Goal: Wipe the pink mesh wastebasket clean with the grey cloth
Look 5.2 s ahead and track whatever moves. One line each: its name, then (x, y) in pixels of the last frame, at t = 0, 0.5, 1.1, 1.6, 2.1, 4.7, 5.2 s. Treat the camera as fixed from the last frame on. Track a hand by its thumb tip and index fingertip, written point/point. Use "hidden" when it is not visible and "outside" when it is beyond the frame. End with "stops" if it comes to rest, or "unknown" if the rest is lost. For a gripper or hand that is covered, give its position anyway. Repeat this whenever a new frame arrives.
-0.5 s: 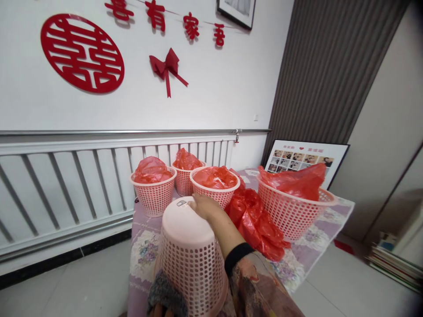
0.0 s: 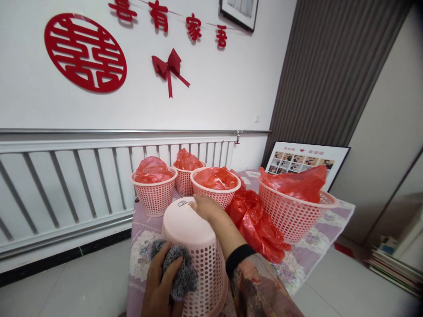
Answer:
empty pink mesh wastebasket: (195, 255) (192, 258) (193, 257) (193, 260) (199, 262) (195, 266) (196, 259)
grey cloth: (177, 267) (166, 297) (162, 264) (162, 288) (162, 261) hidden (160, 265)
left hand: (175, 282)/(178, 258) (157, 309)/(165, 284) (160, 273)/(160, 250) (157, 301)/(158, 275) (158, 267)/(154, 242) unknown

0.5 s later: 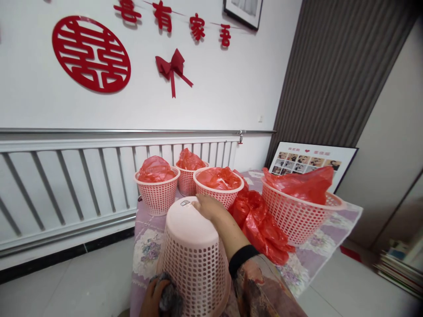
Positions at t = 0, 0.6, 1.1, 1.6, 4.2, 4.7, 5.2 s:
empty pink mesh wastebasket: (194, 258) (195, 257) (196, 260) (201, 262) (198, 266) (199, 259) (199, 260)
grey cloth: (169, 296) (165, 263) (165, 287) (165, 260) hidden (163, 264) (174, 278)
left hand: (160, 308)/(168, 283) (163, 272)/(163, 249) (160, 299)/(161, 274) (161, 266)/(157, 241) unknown
right hand: (192, 202)/(195, 196) (193, 202)/(196, 197) (194, 204)/(194, 196) (195, 208)/(193, 199) (187, 207)/(195, 192) (192, 209)/(199, 203) (192, 210)/(198, 204)

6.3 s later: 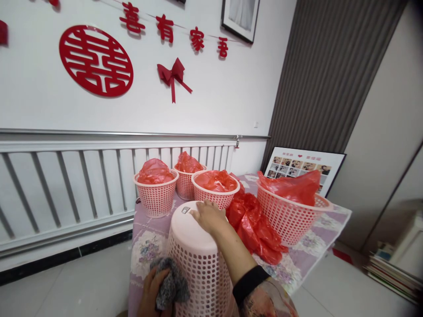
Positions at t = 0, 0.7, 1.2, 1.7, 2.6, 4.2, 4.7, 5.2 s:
empty pink mesh wastebasket: (198, 260) (196, 261) (199, 261) (200, 261) (200, 260) (202, 254) (201, 254) (203, 250)
grey cloth: (178, 246) (170, 221) (169, 247) (166, 277) (167, 285) (171, 250) (169, 275) (178, 241)
right hand: (191, 210)/(196, 206) (191, 210)/(196, 206) (192, 210)/(196, 203) (192, 209)/(196, 202) (192, 209)/(196, 204) (200, 205)/(205, 201) (200, 205)/(204, 200) (200, 205)/(202, 199)

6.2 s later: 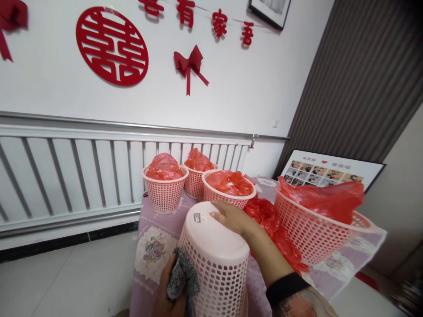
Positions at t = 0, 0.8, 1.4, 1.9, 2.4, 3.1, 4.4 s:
grey cloth: hidden (173, 277) (177, 246) (169, 279) (200, 272) (171, 261) (186, 218)

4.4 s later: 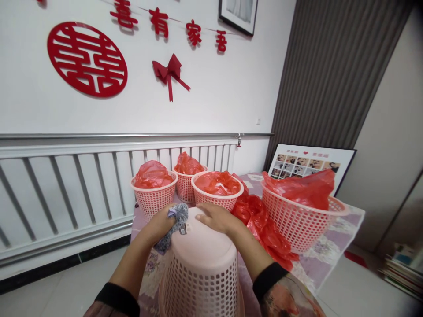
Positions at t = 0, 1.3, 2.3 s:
grey cloth: (174, 224) (163, 282) (171, 295)
left hand: (173, 220)/(182, 209) (160, 289)/(156, 267) (171, 307)/(159, 277)
right hand: (196, 217)/(194, 206) (199, 219)/(206, 207) (200, 218)/(205, 208)

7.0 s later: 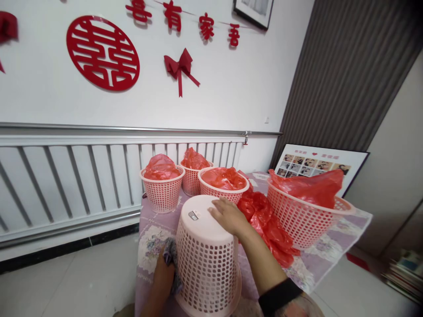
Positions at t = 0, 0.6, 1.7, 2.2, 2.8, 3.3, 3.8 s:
grey cloth: (172, 260) (189, 269) (185, 234) (173, 267) (179, 274) (181, 266) (176, 263)
left hand: (171, 262)/(167, 243) (185, 280)/(179, 256) (181, 240)/(174, 219) (174, 276)/(163, 256) (175, 279)/(164, 257) (180, 276)/(170, 250) (173, 264)/(168, 245)

